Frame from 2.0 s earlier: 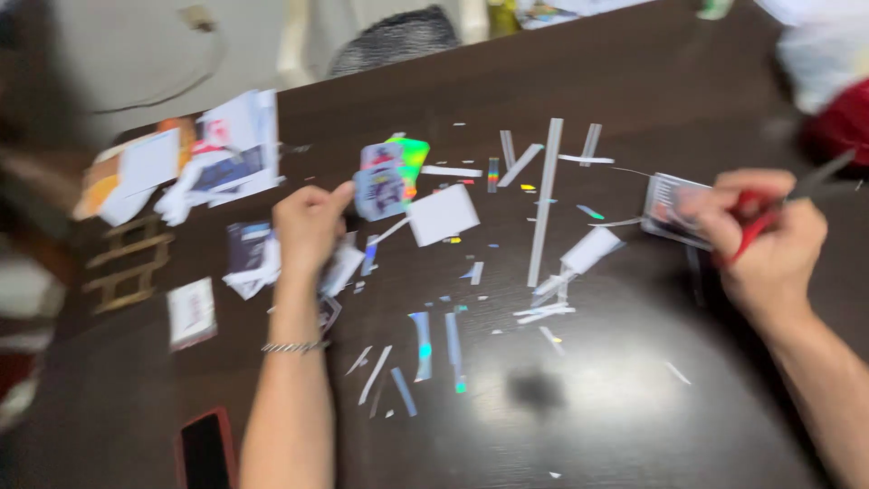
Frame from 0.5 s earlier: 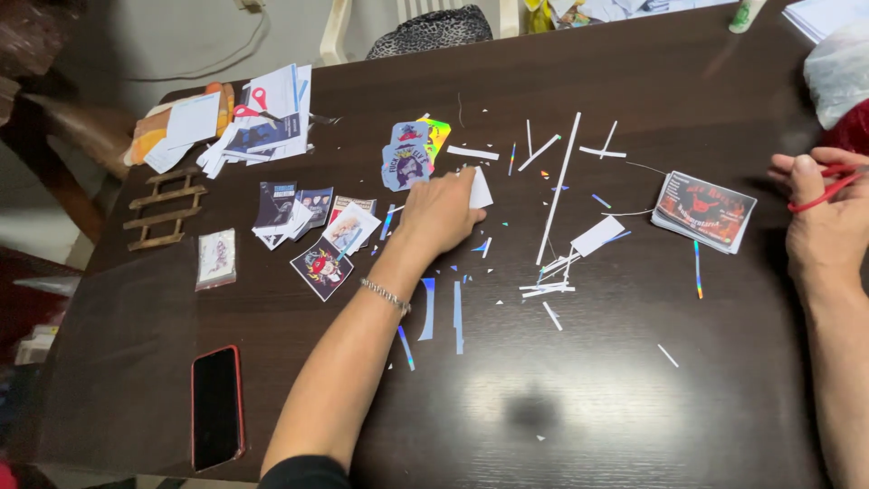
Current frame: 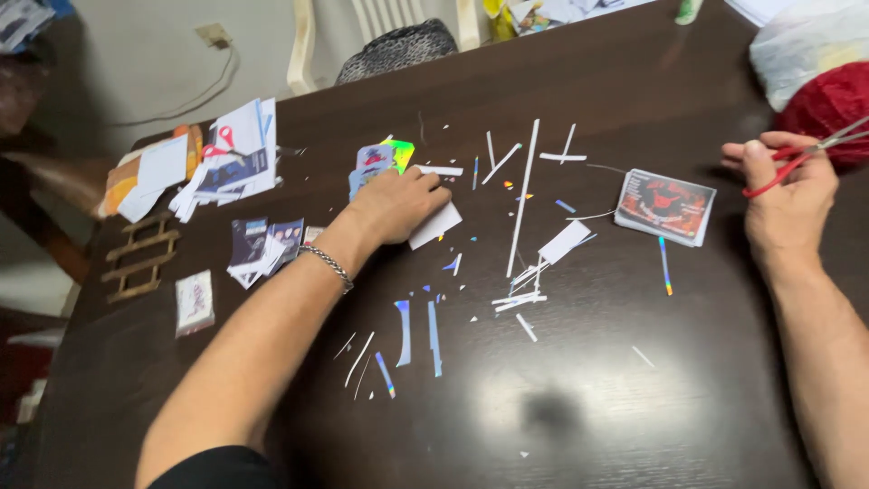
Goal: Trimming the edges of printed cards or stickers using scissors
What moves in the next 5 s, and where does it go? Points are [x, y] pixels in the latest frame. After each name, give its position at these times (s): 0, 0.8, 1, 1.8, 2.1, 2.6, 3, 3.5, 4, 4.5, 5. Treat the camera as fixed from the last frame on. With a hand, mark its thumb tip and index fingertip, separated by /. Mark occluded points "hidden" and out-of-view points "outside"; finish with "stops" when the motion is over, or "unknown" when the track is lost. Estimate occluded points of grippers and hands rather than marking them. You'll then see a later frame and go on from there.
red-handled scissors: [804, 153] [804, 149] [802, 150] [507, 281] [486, 289] [479, 297] [472, 285] [456, 267] [429, 307] stops
holographic portrait sticker: [436, 224] [427, 215] [424, 205] [424, 356] [415, 351] [411, 318] [404, 306] [386, 284] [354, 254] [365, 260] [364, 260]
left hand: [413, 208]/[437, 201] [431, 208]/[421, 196] [419, 196]/[410, 194] [414, 363]/[413, 358] [325, 345]/[360, 310] [422, 350]/[417, 339] [307, 306]/[388, 304] [404, 312]/[402, 319] [382, 272]/[387, 277] [386, 282]/[388, 287] [389, 281]/[393, 286]
right hand: [756, 143]/[767, 141] [750, 141]/[758, 141] [751, 141]/[759, 142] [469, 323]/[468, 266] [448, 332]/[456, 272] [440, 329]/[453, 274] [434, 314]/[448, 263] [416, 295]/[431, 245] [409, 341]/[408, 316] [402, 340]/[404, 327] [407, 343]/[407, 327]

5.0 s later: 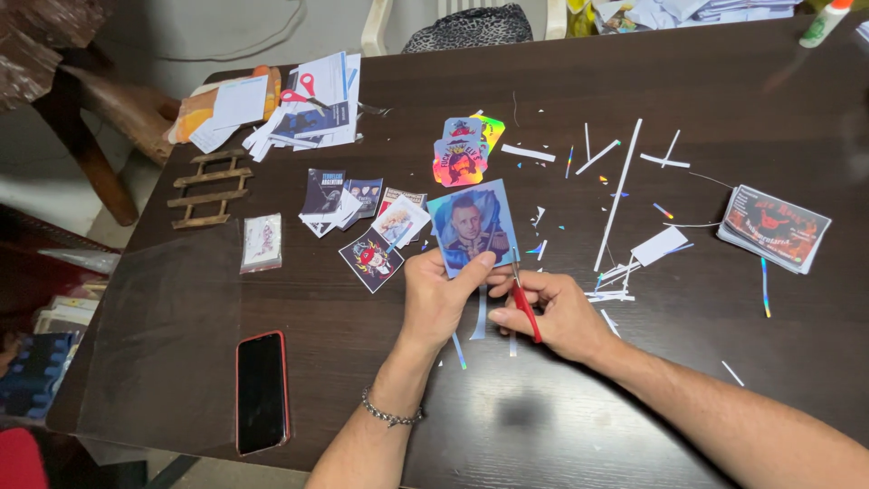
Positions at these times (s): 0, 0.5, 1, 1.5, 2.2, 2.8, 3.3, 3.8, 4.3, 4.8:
holographic portrait sticker: [472, 228] [476, 229] [474, 228] [474, 230] [474, 230] [474, 230] [468, 238] [474, 241] [476, 245] [470, 252]
left hand: [495, 254]/[495, 260] [493, 254]/[491, 261] [497, 257]/[498, 261] [499, 258]/[501, 262] [499, 258]/[499, 266] [499, 259]/[501, 264] [482, 256]/[484, 275] [486, 260]/[488, 278] [488, 263]/[488, 283] [487, 257]/[482, 278]
right hand: [494, 319]/[493, 304] [494, 317]/[493, 303] [492, 318]/[490, 303] [491, 319]/[489, 306] [487, 321]/[485, 309] [492, 316]/[495, 318] stops

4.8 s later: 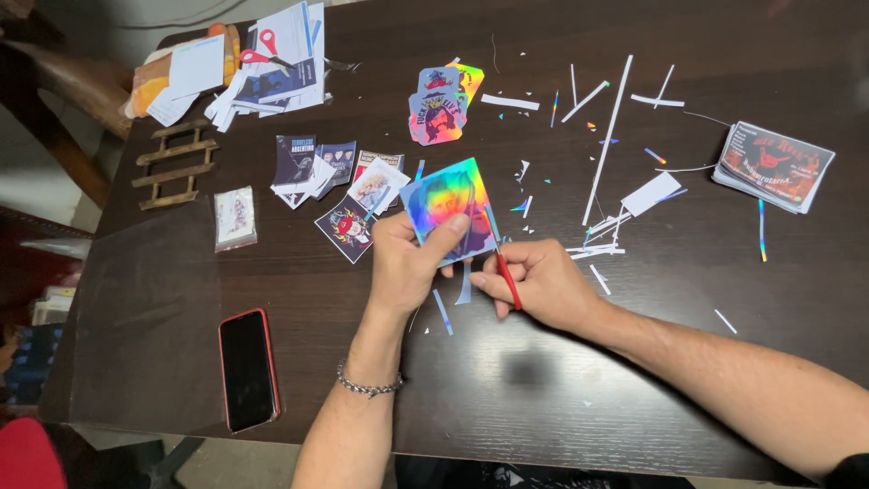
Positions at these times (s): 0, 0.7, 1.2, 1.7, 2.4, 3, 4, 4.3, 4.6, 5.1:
red-handled scissors: [501, 261] [501, 265] [506, 269] [509, 268] [500, 271] [502, 272] [528, 223] [548, 207] [561, 185] [563, 185]
holographic portrait sticker: [449, 212] [451, 225] [458, 230] [463, 234] [456, 249] [459, 250] [468, 240] [484, 213] [485, 226] [485, 195]
left hand: [467, 216]/[463, 239] [461, 222]/[453, 249] [468, 225]/[461, 249] [472, 230]/[467, 248] [461, 224]/[451, 247] [466, 227]/[453, 254] [478, 221]/[460, 244] [496, 247]/[480, 256] [480, 255]/[477, 253] [381, 188]/[456, 204]
right hand: [474, 281]/[481, 287] [473, 284]/[480, 289] [474, 282]/[480, 287] [476, 279]/[484, 286] [472, 293]/[480, 298] [471, 289]/[479, 292] [486, 247]/[498, 215] [497, 223]/[512, 199] [513, 208]/[530, 182] [513, 205]/[531, 184]

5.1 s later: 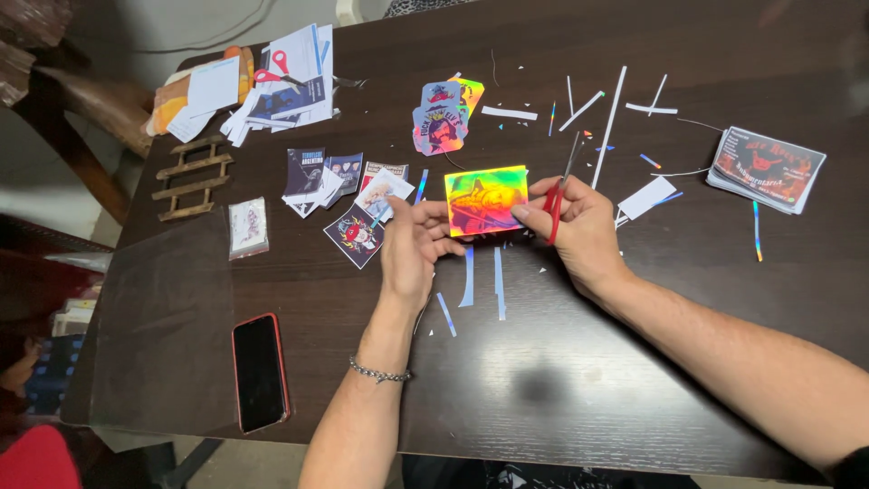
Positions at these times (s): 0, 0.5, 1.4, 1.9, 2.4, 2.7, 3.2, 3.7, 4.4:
red-handled scissors: [561, 190] [542, 203] [535, 206] [477, 144] [486, 135] [486, 139] [485, 147] [488, 153] [491, 164]
holographic portrait sticker: [486, 201] [476, 222] [412, 186] [374, 42] [389, 40] [381, 42] [376, 59] [370, 59] [364, 70]
left hand: [387, 195]/[459, 210] [433, 206]/[440, 209] [443, 194]/[447, 194] [427, 66]/[419, 68] [453, 64]/[444, 65] [454, 68]/[447, 64] [435, 84]/[421, 72] [443, 94]/[424, 75] [367, 102]/[380, 122]
right hand: [512, 210]/[530, 190] [505, 228]/[517, 204] [504, 229]/[506, 218] [443, 187]/[442, 167] [446, 179]/[447, 161] [441, 184]/[445, 162] [435, 198]/[439, 178] [435, 204]/[441, 187] [443, 210]/[473, 207]

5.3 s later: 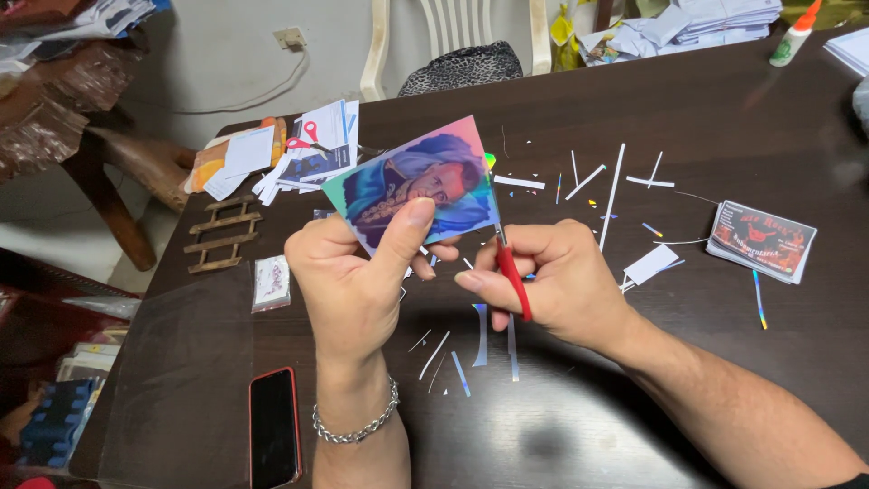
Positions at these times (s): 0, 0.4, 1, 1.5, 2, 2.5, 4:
red-handled scissors: [504, 250] [509, 250] [514, 251] [512, 252] [509, 262] [509, 265] [594, 176]
holographic portrait sticker: [410, 189] [423, 192] [432, 197] [429, 203] [426, 220] [428, 221] [456, 224]
left hand: [429, 199]/[430, 254] [438, 206]/[442, 247] [447, 212]/[446, 248] [429, 223]/[414, 258] [433, 215]/[429, 264] [433, 216]/[422, 269] [461, 218]/[467, 225]
right hand: [462, 283]/[489, 294] [467, 281]/[465, 269] [469, 275]/[456, 260] [468, 275]/[460, 265] [461, 283]/[456, 272] [461, 281]/[456, 274] [511, 214]/[532, 183]

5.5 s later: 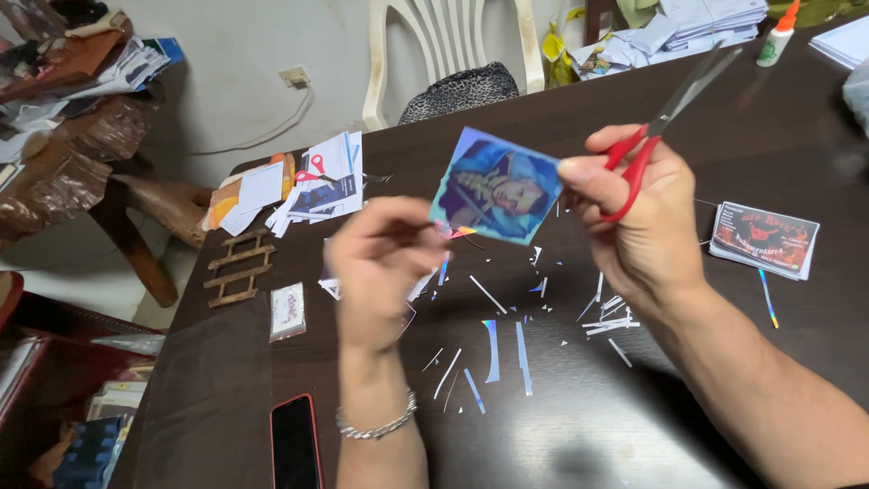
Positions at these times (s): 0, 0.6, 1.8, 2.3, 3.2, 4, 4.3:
red-handled scissors: [652, 133] [511, 228] [589, 174] [537, 214] [504, 257] [514, 252] [527, 236]
holographic portrait sticker: [497, 186] [410, 217] [447, 225] [441, 245] [426, 264] [426, 265] [478, 280]
left hand: [444, 250]/[430, 219] [443, 208]/[455, 197] [483, 238]/[474, 209] [455, 223]/[463, 231] [444, 237]/[442, 236] [450, 239]/[455, 234] [503, 276]/[464, 294]
right hand: [567, 165]/[595, 146] [484, 286]/[486, 257] [527, 219]/[534, 172] [490, 256]/[499, 217] [485, 310]/[475, 270] [487, 297]/[505, 285] [487, 273]/[491, 223]

